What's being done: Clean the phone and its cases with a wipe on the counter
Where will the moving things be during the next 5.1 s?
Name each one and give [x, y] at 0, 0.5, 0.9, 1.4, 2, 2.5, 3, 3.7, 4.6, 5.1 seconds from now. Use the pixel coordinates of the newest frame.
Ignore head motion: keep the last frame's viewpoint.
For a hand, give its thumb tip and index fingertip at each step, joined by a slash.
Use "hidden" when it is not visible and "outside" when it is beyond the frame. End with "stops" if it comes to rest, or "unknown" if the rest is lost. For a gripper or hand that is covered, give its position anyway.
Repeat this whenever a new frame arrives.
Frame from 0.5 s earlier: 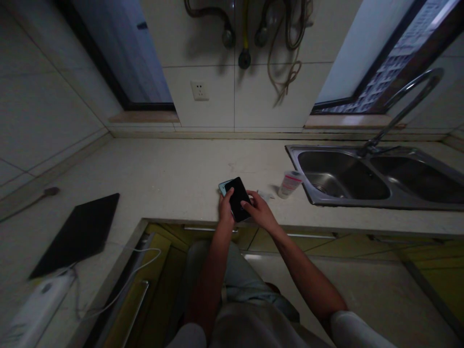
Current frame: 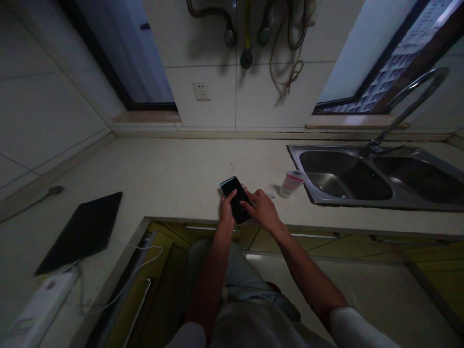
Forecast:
black smartphone: [238, 200] [236, 199] [238, 197] [242, 198] [241, 198] [242, 196] [246, 199] [251, 197] [243, 198] [241, 199]
left hand: [237, 190]/[238, 186] [232, 190]/[234, 185] [240, 188]/[236, 190] [229, 185]/[236, 187] [228, 186]/[229, 188] [228, 186]/[231, 185] [246, 191]/[241, 185] [254, 197]/[241, 185] [242, 192]/[232, 185] [248, 198]/[232, 182]
right hand: [242, 202]/[243, 190] [247, 204]/[247, 208] [250, 201]/[250, 207] [251, 207]/[250, 204] [248, 211]/[249, 208] [245, 213]/[249, 205] [252, 186]/[253, 181] [254, 177]/[253, 178] [248, 197]/[244, 190] [251, 201]/[244, 192]

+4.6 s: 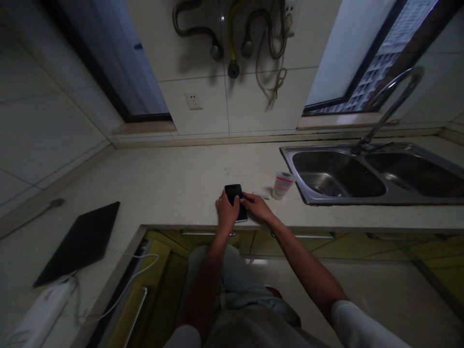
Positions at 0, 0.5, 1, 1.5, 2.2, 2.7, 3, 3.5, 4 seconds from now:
black smartphone: [236, 202] [234, 203] [230, 203] [230, 205] [222, 202] stops
left hand: [235, 197]/[226, 190] [242, 202]/[225, 187] [237, 201]/[226, 192] [237, 202]/[221, 187] [232, 201]/[211, 185] [207, 202]/[207, 199] [207, 204]/[209, 201] [216, 201]/[209, 197] [232, 200]/[214, 192]
right hand: [241, 201]/[237, 194] [244, 204]/[237, 197] [249, 215]/[243, 205] [266, 207]/[263, 202] [270, 206]/[266, 201] [269, 206]/[265, 203] [268, 206]/[264, 204] [262, 210]/[257, 208] [263, 210]/[257, 207]

